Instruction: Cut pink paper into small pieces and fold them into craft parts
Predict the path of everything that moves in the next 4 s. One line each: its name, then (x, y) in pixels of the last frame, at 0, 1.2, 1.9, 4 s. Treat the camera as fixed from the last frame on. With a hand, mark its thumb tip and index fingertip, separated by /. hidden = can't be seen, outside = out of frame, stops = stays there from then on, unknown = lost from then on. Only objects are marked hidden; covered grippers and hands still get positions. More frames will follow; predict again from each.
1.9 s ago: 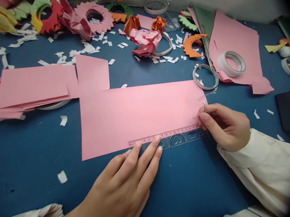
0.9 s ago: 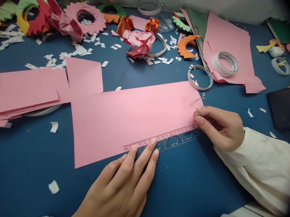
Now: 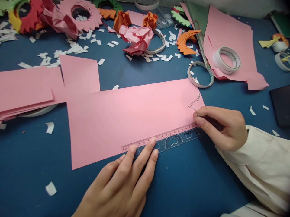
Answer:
small bent metal wire: (195, 104) (193, 106) (188, 109) hidden
right hand: (198, 119)/(198, 125) (198, 120)/(199, 126) (197, 121)/(195, 125) (209, 86)/(207, 91)

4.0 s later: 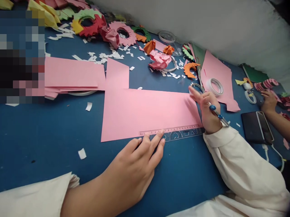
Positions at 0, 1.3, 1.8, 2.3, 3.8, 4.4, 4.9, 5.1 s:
clear plastic ruler: (171, 135) (171, 135) (171, 135) (171, 135) (162, 156) (107, 158) (95, 167) (94, 167)
blue and silver drawing compass: (214, 110) (224, 124) (223, 124) (230, 115) (231, 118) (226, 115) (152, 131) (121, 115)
right hand: (204, 99)/(202, 103) (198, 120)/(200, 128) (198, 123)/(199, 128) (202, 114)/(206, 119) (224, 95)/(204, 110) (200, 105)/(200, 103) (104, 123)/(126, 118) (82, 117)/(112, 114)

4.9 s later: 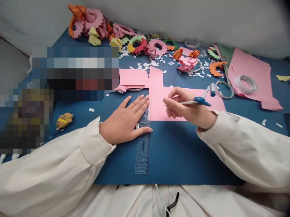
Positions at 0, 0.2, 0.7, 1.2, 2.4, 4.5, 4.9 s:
clear plastic ruler: (144, 136) (144, 137) (144, 133) (143, 133) (143, 133) (154, 131) (157, 135)
blue and silver drawing compass: (196, 101) (177, 97) (181, 98) (180, 100) (173, 91) (269, 89) (244, 93)
left hand: (152, 129)/(151, 103) (153, 127)/(149, 101) (151, 123)/(150, 101) (151, 124)/(150, 100) (151, 124)/(150, 100) (143, 116)/(146, 104) (146, 126)/(146, 110)
right hand: (162, 102)/(170, 102) (148, 99)/(159, 100) (160, 101)/(158, 104) (162, 103)/(160, 107) (156, 91)/(156, 96) (242, 98)/(263, 103) (241, 96)/(245, 102)

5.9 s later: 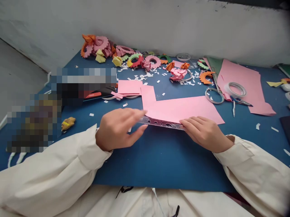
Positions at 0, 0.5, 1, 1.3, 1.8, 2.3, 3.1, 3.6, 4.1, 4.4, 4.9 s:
clear plastic ruler: (164, 124) (151, 152) (170, 117) (168, 115) (163, 117) stops
L-shaped pink paper sheet: (181, 110) (175, 118) (176, 120) stops
left hand: (144, 125)/(147, 114) (145, 116)/(144, 116) (144, 117)/(144, 107) (138, 116)/(142, 114) (141, 127)/(146, 120) (139, 124)/(145, 120) stops
right hand: (184, 126)/(182, 124) (179, 138)/(173, 132) (184, 122)/(186, 113) (181, 122)/(180, 111) (181, 123)/(178, 113) stops

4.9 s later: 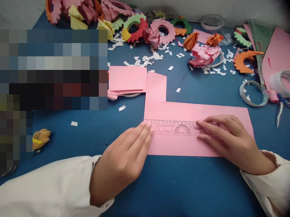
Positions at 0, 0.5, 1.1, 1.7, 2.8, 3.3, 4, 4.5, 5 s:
clear plastic ruler: (176, 128) (176, 127) (177, 131) (161, 134) (161, 131) (169, 132) (180, 133) (188, 134) (187, 134)
L-shaped pink paper sheet: (194, 130) (194, 130) (194, 130) (181, 142) (204, 127) (207, 127) (207, 128) (205, 132) (205, 132)
left hand: (145, 143)/(154, 134) (145, 144)/(153, 134) (152, 147)/(154, 135) (150, 146)/(155, 133) (159, 151)/(157, 132) (159, 147)/(169, 129) (160, 147)/(166, 129) stops
right hand: (202, 135)/(200, 123) (202, 134)/(200, 124) (196, 141)/(192, 126) (151, 111)/(148, 108) (179, 138)/(174, 134) (183, 139)/(175, 132) (200, 150)/(189, 146) (212, 159)/(202, 156) (223, 166)/(213, 163)

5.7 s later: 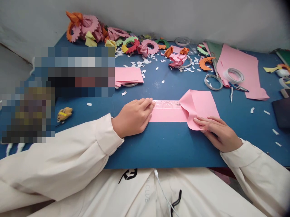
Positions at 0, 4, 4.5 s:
clear plastic ruler: (169, 105) (184, 104) (184, 104)
left hand: (151, 115)/(155, 105) (168, 106)/(173, 105) (170, 106)/(174, 104)

